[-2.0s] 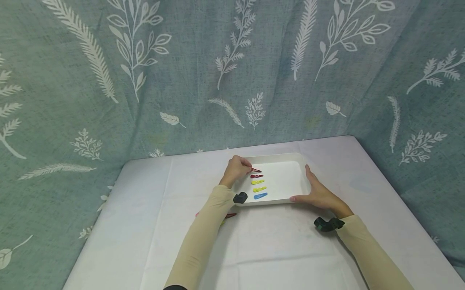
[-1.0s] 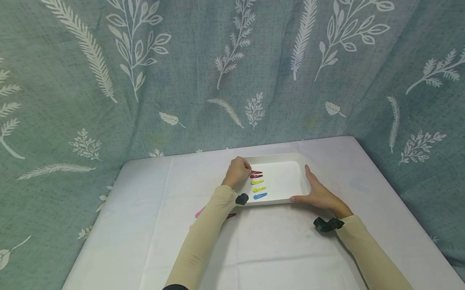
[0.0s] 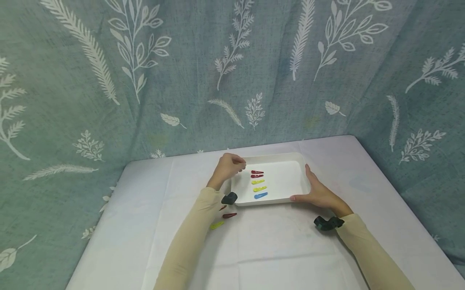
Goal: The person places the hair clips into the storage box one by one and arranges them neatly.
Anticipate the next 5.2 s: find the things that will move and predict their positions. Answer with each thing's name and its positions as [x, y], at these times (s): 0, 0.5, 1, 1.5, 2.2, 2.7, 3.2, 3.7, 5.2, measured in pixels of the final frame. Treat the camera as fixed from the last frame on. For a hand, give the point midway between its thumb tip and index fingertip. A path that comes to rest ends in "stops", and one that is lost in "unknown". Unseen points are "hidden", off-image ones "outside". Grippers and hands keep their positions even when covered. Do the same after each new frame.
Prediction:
left hand: [236, 164] [219, 161] [199, 167] [189, 179] [187, 198] [190, 207] [191, 211] [192, 215] [194, 209]

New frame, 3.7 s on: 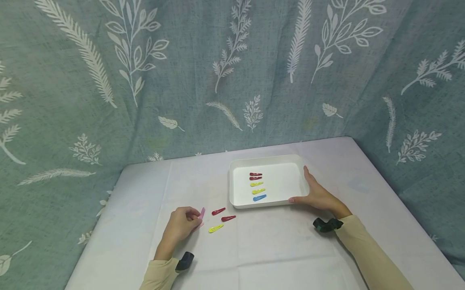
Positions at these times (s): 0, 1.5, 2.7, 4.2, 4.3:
bright pink hair clip: [202, 213] [205, 212] [230, 179] [260, 167] [261, 167]
left hand: [191, 218] [192, 212] [217, 177] [247, 166] [248, 166]

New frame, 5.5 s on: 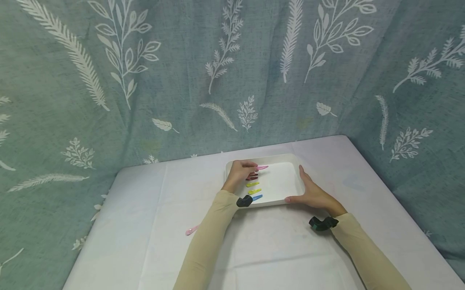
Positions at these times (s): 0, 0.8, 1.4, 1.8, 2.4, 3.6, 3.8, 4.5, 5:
left hand: [248, 167] [250, 169] [251, 170] [253, 170] [252, 170] [216, 167] [211, 170] [200, 188] [200, 198]

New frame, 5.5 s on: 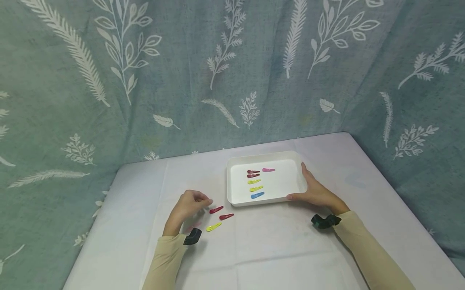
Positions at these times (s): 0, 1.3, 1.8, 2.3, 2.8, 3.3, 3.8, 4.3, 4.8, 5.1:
red hair clip: [216, 209] [216, 209] [214, 205] [210, 194] [219, 182] [237, 174] [252, 170] [260, 169] [265, 169] [266, 170]
left hand: [202, 202] [203, 211] [201, 205] [197, 192] [207, 180] [224, 173] [238, 170] [245, 169] [250, 168] [252, 169]

